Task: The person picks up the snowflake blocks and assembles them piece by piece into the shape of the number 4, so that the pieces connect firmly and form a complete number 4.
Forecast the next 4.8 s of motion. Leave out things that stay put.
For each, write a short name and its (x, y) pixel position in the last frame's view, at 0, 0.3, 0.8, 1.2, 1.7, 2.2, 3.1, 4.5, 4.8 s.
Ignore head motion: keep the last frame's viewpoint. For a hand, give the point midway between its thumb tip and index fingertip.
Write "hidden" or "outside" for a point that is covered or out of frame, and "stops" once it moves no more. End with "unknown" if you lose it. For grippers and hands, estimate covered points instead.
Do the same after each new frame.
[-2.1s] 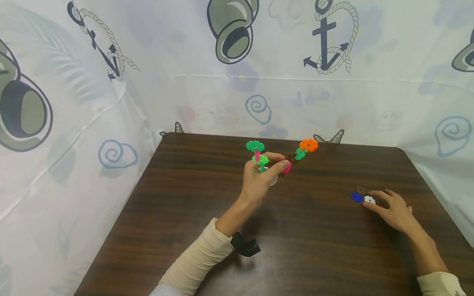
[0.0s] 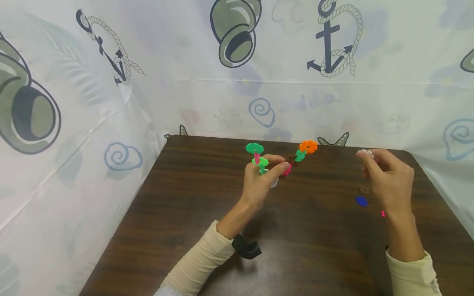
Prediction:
white snowflake block: (365, 153) (348, 156) (334, 164) (325, 168) (314, 172) (308, 173) stops
right hand: (354, 156) (338, 161) (326, 170) (317, 173) (307, 173) (301, 173) (301, 171) (394, 182) (385, 188)

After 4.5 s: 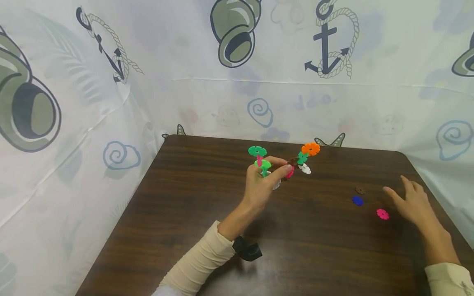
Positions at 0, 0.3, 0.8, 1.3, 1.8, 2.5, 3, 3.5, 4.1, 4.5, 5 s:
brown snowflake block: (359, 190) (359, 190) (359, 190) (358, 190) (353, 184) (346, 166) (335, 158) (329, 165) (319, 171) (314, 170) (312, 170)
right hand: (389, 181) (380, 187) (362, 187) (352, 188) (343, 184) (340, 167) (330, 160) (325, 163) (316, 173) (310, 173) (307, 173)

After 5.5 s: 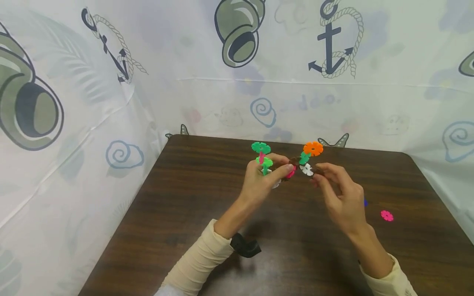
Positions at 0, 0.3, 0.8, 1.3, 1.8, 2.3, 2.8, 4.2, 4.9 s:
multicolored snowflake block assembly: (286, 163) (289, 163) (299, 156) (304, 154) (306, 152) (299, 152) (294, 155) (282, 145) (283, 145)
white snowflake block: (307, 170) (305, 175) (303, 174) (306, 172) (312, 171) (305, 170) (301, 168) (290, 160) (290, 161)
brown snowflake block: (313, 171) (310, 178) (302, 179) (302, 179) (308, 177) (302, 175) (300, 175) (289, 165) (289, 168)
left hand: (285, 166) (287, 168) (292, 163) (301, 155) (267, 118) (294, 162) (291, 159) (279, 151) (280, 152)
right hand: (309, 174) (304, 183) (292, 184) (291, 181) (296, 180) (291, 181) (289, 177) (363, 194) (351, 198)

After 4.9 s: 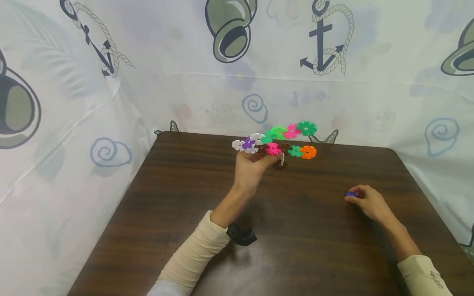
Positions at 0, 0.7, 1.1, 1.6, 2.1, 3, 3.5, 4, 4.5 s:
blue snowflake block: (350, 195) (347, 185) (345, 178) (340, 170) (331, 158) (294, 146) (286, 147) (278, 148) (281, 146)
right hand: (340, 194) (343, 185) (340, 180) (336, 172) (328, 160) (295, 145) (287, 148) (282, 144) (281, 147)

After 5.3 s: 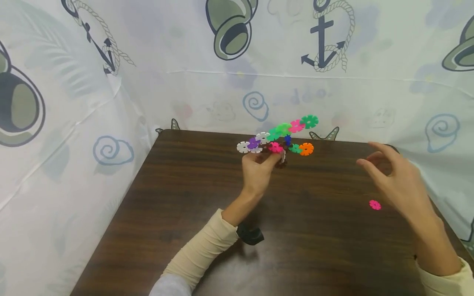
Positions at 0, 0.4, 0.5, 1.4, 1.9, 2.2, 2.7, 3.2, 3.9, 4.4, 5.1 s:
multicolored snowflake block assembly: (277, 141) (279, 141) (279, 141) (281, 141) (281, 144) (281, 144) (282, 144) (283, 146) (287, 148) (289, 149) (285, 147)
white snowflake block: (284, 156) (285, 157) (285, 157) (286, 156) (286, 158) (286, 158) (287, 159) (288, 161) (291, 165) stops
brown snowflake block: (282, 163) (283, 162) (283, 162) (284, 162) (283, 165) (283, 165) (284, 166) (286, 167) (289, 170) stops
blue snowflake block: (288, 141) (290, 142) (290, 142) (292, 142) (292, 144) (292, 144) (293, 145) (295, 147) (299, 148) (300, 150) (296, 148)
pink snowflake block: (375, 205) (375, 205) (375, 205) (375, 205) (363, 203) (349, 194) (348, 165) (327, 148) (308, 140) (306, 142) hidden
left hand: (275, 149) (277, 150) (277, 150) (278, 149) (278, 152) (278, 152) (278, 152) (280, 152) (284, 155) stops
right hand: (356, 153) (392, 180) (396, 187) (372, 203) (357, 203) (344, 194) (343, 169) (325, 150) (307, 142) (305, 140) (299, 138)

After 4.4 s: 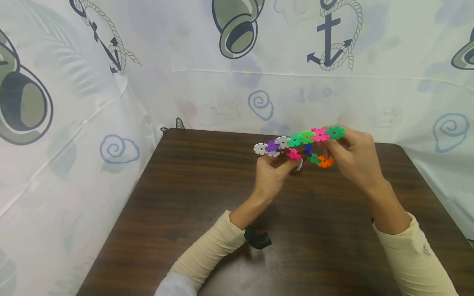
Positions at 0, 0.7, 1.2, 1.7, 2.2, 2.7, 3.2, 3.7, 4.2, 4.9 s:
multicolored snowflake block assembly: (296, 148) (292, 146) (289, 143) (291, 142) (288, 142) (286, 145) (282, 147) (280, 148) (281, 149) (279, 152)
white snowflake block: (300, 165) (297, 164) (294, 161) (297, 162) (295, 162) (294, 165) (290, 167) (288, 166) (287, 167) (285, 170)
brown snowflake block: (297, 171) (295, 170) (292, 168) (295, 169) (294, 169) (293, 173) (289, 175) (287, 173) (287, 173) (285, 176)
blue snowflake block: (308, 149) (304, 147) (300, 144) (303, 144) (299, 143) (297, 148) (293, 148) (290, 149) (290, 149) (288, 154)
pink snowflake block: (321, 141) hidden hidden (307, 133) (302, 131) (299, 136) (294, 138) (292, 138) (291, 139) (288, 143)
left hand: (293, 155) (290, 155) (288, 152) (289, 155) (287, 154) (286, 158) (283, 160) (281, 159) (280, 160) (279, 164)
right hand: (313, 140) (306, 137) (303, 137) (308, 116) (306, 114) (305, 117) (303, 123) (300, 124) (298, 125) (293, 130)

